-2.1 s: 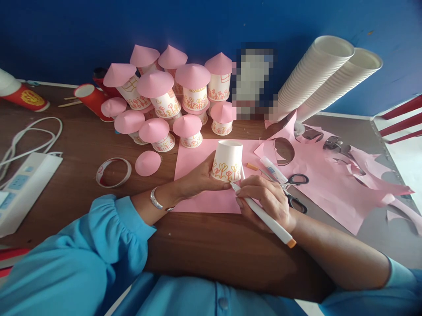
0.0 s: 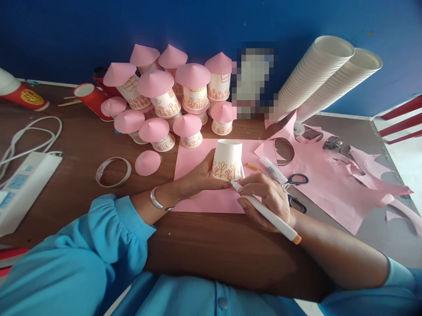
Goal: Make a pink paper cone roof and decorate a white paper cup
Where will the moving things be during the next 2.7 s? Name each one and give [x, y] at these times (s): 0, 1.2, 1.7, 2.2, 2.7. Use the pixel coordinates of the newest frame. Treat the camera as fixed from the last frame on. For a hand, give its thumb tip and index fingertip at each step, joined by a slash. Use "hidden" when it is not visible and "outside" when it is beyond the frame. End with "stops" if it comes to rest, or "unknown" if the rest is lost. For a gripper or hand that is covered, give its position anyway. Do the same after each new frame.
left hand: [235, 186]/[235, 150] [231, 181]/[237, 165] [233, 182]/[238, 169] stops

